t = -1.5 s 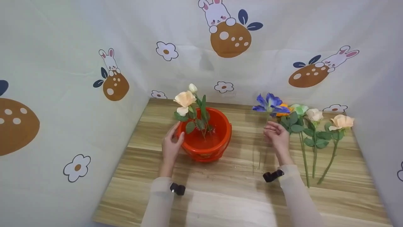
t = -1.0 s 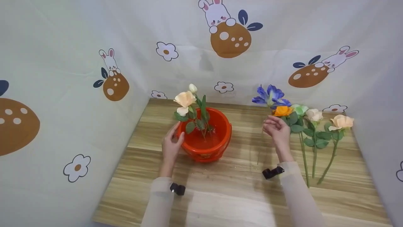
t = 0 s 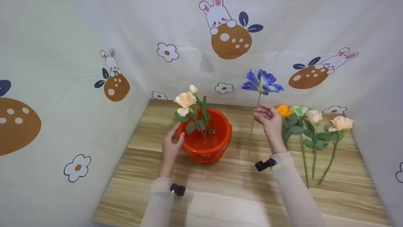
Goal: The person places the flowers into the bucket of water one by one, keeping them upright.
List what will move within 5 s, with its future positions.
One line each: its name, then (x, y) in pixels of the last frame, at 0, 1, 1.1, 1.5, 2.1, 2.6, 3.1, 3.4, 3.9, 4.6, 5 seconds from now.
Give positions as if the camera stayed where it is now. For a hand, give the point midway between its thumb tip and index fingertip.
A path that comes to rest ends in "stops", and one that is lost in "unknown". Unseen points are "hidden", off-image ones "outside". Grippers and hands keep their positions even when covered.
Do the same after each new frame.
blue iris flower: (261, 91) (243, 76) (241, 76) (233, 75) (224, 87) (220, 91) (218, 94) (215, 94) (213, 96) (210, 101) (210, 101)
right hand: (254, 111) (236, 99) (234, 98) (226, 98) (218, 107) (216, 111) (214, 113) (212, 115) (212, 117) (212, 116) (217, 113)

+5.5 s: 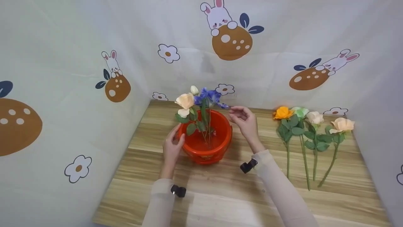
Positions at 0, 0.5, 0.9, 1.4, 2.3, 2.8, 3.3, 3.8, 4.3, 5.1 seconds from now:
right hand: (228, 114) (244, 117) (256, 121) (276, 129) (291, 148) (288, 151) (286, 151) (286, 151) (282, 152) (280, 147)

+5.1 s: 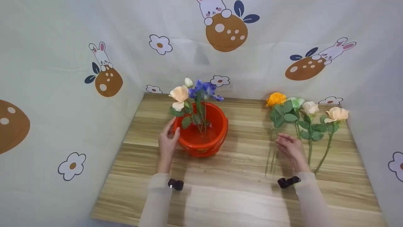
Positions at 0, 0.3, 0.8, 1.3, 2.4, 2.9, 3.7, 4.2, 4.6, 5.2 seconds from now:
orange rose: (277, 120) (278, 118) (277, 112) (273, 105) (254, 84) (236, 74) (186, 100) (179, 110) (178, 114) (181, 111)
right hand: (275, 138) (274, 136) (273, 132) (268, 128) (249, 110) (230, 100) (192, 119) (192, 129) stops

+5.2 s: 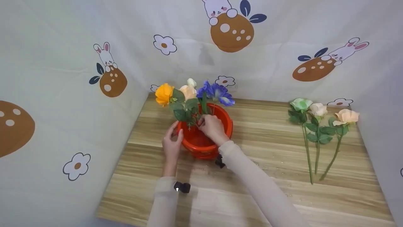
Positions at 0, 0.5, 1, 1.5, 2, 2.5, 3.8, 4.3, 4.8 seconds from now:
right hand: (197, 128) (194, 125) (194, 124) (219, 126) (259, 127) (288, 129) (304, 132) (308, 134) (302, 133)

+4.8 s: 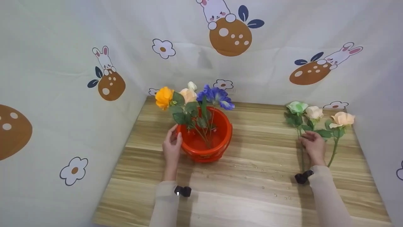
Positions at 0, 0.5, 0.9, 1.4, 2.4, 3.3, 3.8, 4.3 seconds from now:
pale green rose: (298, 127) (291, 128) (289, 127) (291, 122) (287, 106) (270, 89) (247, 94) (232, 102)
right hand: (300, 136) (292, 134) (289, 133) (289, 129) (284, 113) (266, 95) (243, 100) (228, 108)

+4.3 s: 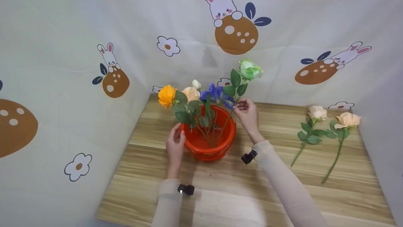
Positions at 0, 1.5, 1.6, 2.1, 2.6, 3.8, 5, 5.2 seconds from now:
pale green rose: (236, 101) (227, 108) stops
pale cream-pink rose: (310, 132) (310, 132) (310, 132) (310, 132) (310, 132) (320, 132) (326, 125) (328, 121)
left hand: (179, 130) (180, 132) (180, 131) (185, 136) (188, 138) stops
right hand: (233, 107) (232, 115) (237, 116) (272, 118) (302, 124) (302, 145) (303, 140) (302, 137)

